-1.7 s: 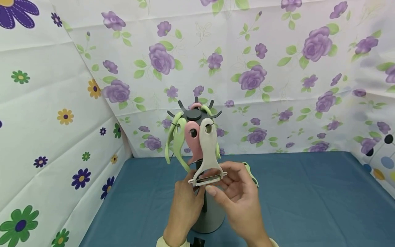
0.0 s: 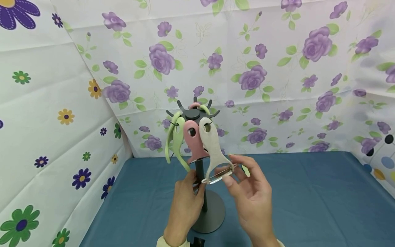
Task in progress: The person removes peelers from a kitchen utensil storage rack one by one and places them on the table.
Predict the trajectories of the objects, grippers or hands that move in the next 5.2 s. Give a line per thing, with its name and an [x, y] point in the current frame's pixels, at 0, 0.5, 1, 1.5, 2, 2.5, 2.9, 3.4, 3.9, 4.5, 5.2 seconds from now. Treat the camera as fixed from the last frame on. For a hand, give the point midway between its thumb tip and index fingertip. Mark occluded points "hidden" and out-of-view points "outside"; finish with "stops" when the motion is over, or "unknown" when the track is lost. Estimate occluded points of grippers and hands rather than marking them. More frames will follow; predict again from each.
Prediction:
white peeler: [214, 149] [216, 149] [218, 147] [219, 146] [214, 141] [217, 140] [252, 137] [273, 138] [272, 140] [274, 141] [273, 143]
right hand: [225, 165] [216, 170] [221, 165] [224, 163] [216, 161] [221, 156] [247, 155] [267, 155] stops

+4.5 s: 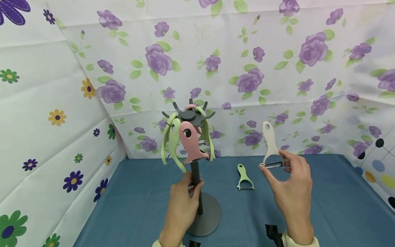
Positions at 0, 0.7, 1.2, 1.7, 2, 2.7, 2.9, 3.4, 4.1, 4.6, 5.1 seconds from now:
white peeler: [271, 145] [270, 146] [268, 147] [269, 148] [268, 148] [267, 149] [268, 149] [267, 150] stops

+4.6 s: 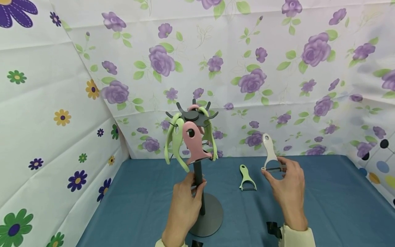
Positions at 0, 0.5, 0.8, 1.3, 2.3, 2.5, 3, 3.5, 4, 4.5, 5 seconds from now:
white peeler: [270, 152] [269, 153] [270, 154] [270, 155] [268, 157] [268, 157] [268, 157] [269, 158] [268, 159] [267, 161] [266, 164]
right hand: [266, 163] [266, 164] [266, 164] [266, 165] [265, 166] [265, 167] [265, 167] [265, 168] [265, 169] [264, 170] [263, 172]

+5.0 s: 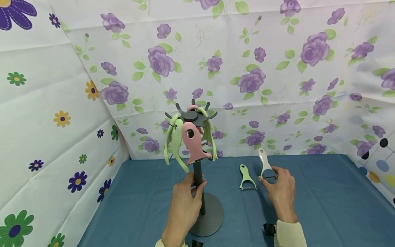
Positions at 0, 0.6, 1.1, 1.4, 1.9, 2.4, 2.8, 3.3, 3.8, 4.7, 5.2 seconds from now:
white peeler: [265, 163] [264, 165] [264, 167] [264, 168] [263, 169] [263, 171] [264, 171] [264, 173] stops
right hand: [263, 172] [263, 174] [261, 175] [261, 176] [261, 177] [261, 178] [261, 179] [262, 180] [261, 181] [259, 188] [258, 186]

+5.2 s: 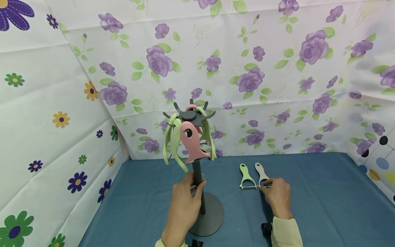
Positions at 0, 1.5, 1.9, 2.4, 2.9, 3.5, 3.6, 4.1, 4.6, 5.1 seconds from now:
light green peeler: [166, 139] [168, 137] [171, 135] [169, 143] [174, 148] [185, 148] [185, 149] [184, 149] [203, 142] [206, 141]
right hand: [258, 185] [263, 179] [264, 179] [263, 178] [262, 178] [263, 178] stops

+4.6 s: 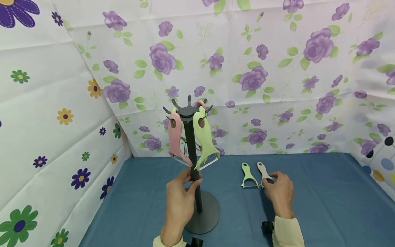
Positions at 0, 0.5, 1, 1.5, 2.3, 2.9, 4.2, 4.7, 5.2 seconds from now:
right hand: [264, 176] [265, 175] [262, 172] [259, 167] [245, 158] [235, 159] [205, 157] [205, 159] [208, 160]

